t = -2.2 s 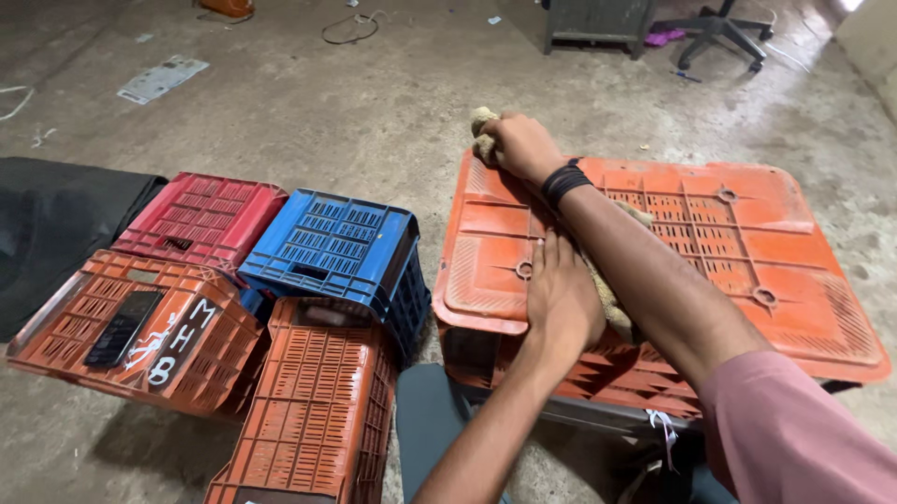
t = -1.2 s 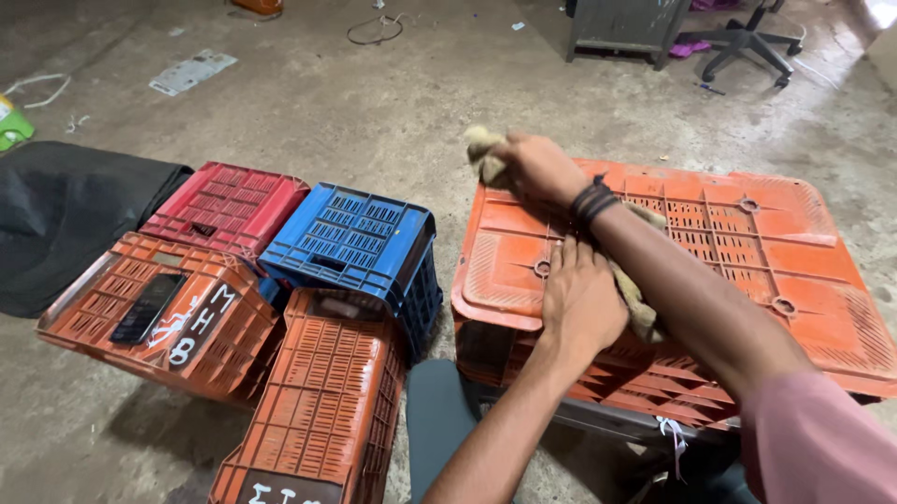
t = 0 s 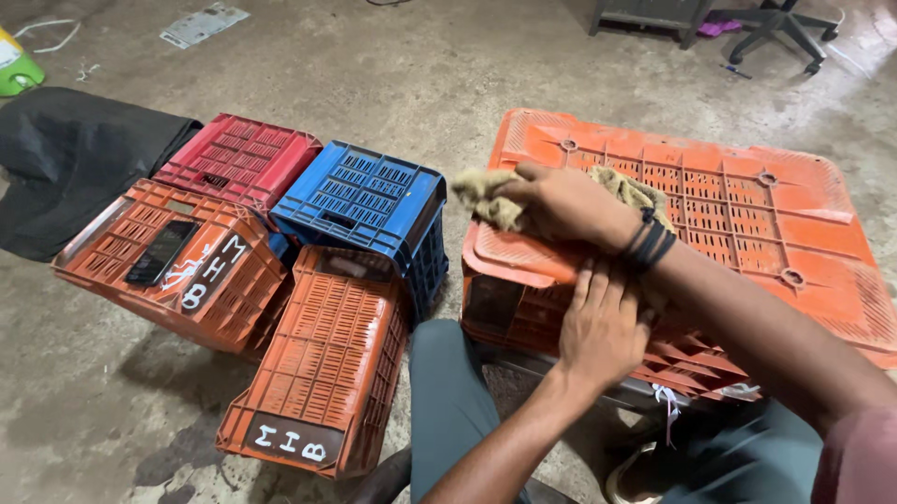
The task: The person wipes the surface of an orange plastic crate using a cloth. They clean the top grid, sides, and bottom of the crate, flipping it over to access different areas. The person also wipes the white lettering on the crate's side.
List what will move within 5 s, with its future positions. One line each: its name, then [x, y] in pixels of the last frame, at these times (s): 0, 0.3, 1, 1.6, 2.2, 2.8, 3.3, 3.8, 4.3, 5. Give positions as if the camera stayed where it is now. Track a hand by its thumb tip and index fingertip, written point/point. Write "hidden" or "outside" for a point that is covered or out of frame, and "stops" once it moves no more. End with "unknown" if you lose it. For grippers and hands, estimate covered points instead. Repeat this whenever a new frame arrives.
beige cloth: [603, 192] [605, 223] [630, 244] [776, 258] [748, 246] [746, 244] [777, 246] [787, 258] [772, 260] [752, 259]
left hand: [645, 315]/[630, 283] [647, 320]/[631, 272] [673, 418]/[670, 385] [536, 202]/[533, 179] [540, 213]/[531, 183] [535, 218]/[530, 182] [587, 219]/[591, 182] [597, 216]/[594, 176] [602, 204]/[591, 171] [615, 182]/[586, 159]
right hand: [523, 220]/[495, 201] [522, 274]/[473, 269] [638, 294]/[602, 267] [769, 311]/[751, 271] [590, 223]/[585, 204] [586, 205]/[581, 195] [664, 194]/[661, 170] [665, 222]/[666, 206] [637, 205]/[633, 186] [613, 167]/[621, 155]

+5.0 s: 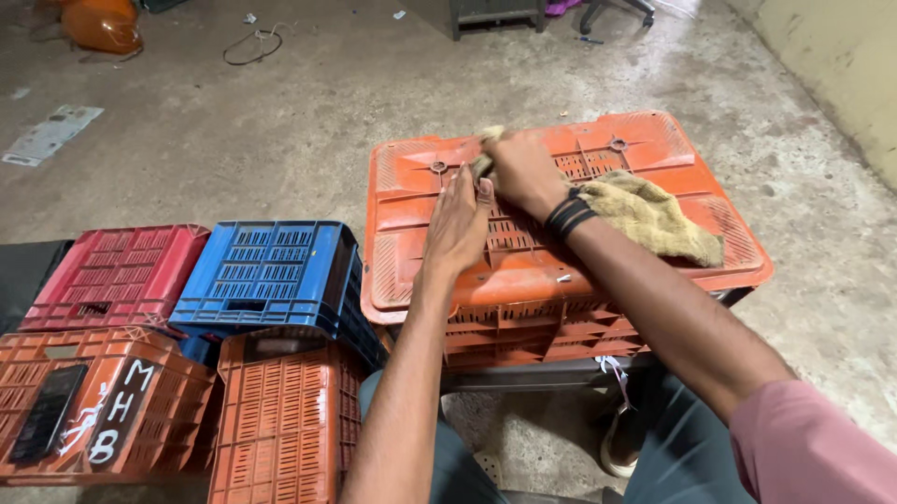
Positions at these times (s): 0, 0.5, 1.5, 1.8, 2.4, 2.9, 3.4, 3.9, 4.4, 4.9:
beige cloth: [628, 210] [629, 211] [635, 195] [652, 187] [641, 195] [659, 156] [649, 147] [690, 147] [645, 213] [642, 209]
left hand: [487, 180]/[460, 162] [489, 186]/[470, 170] [505, 175]/[481, 165] [513, 182]/[480, 165] [505, 177]/[482, 164] [512, 177]/[482, 163] [510, 182]/[481, 168] [515, 184]/[482, 168] [500, 174]/[489, 165] [501, 172]/[476, 158]
right hand: [486, 163]/[489, 150] [522, 245]/[517, 229] [574, 239]/[568, 219] [567, 155]/[564, 139] [584, 242]/[577, 225] [568, 138]/[565, 130] [655, 127]/[649, 110] [632, 172]/[624, 156] [519, 222]/[501, 202] [509, 200]/[502, 182]

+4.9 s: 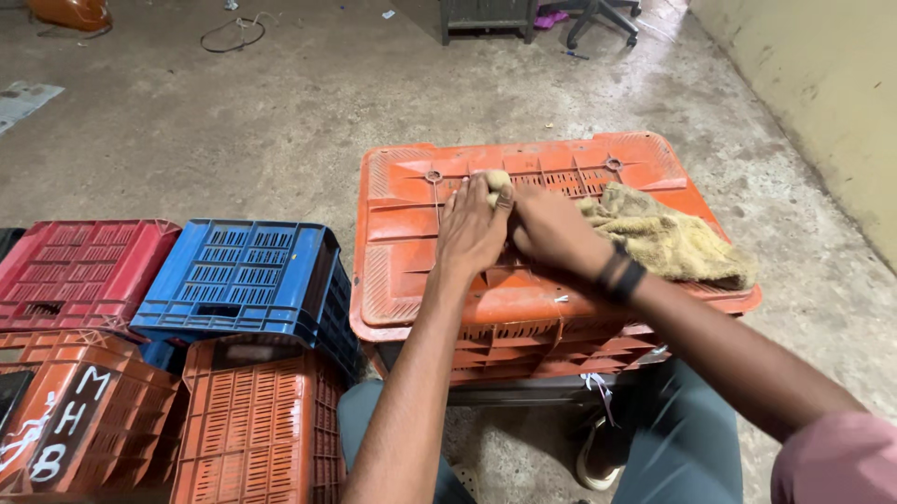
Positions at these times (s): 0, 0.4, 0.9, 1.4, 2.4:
beige cloth: [648, 232] [648, 224] [675, 222] [669, 249] [749, 283]
right hand: [514, 216]/[507, 197] [564, 252]/[543, 232] [587, 174]/[586, 162] [606, 287]/[607, 260] [783, 297]/[809, 291]

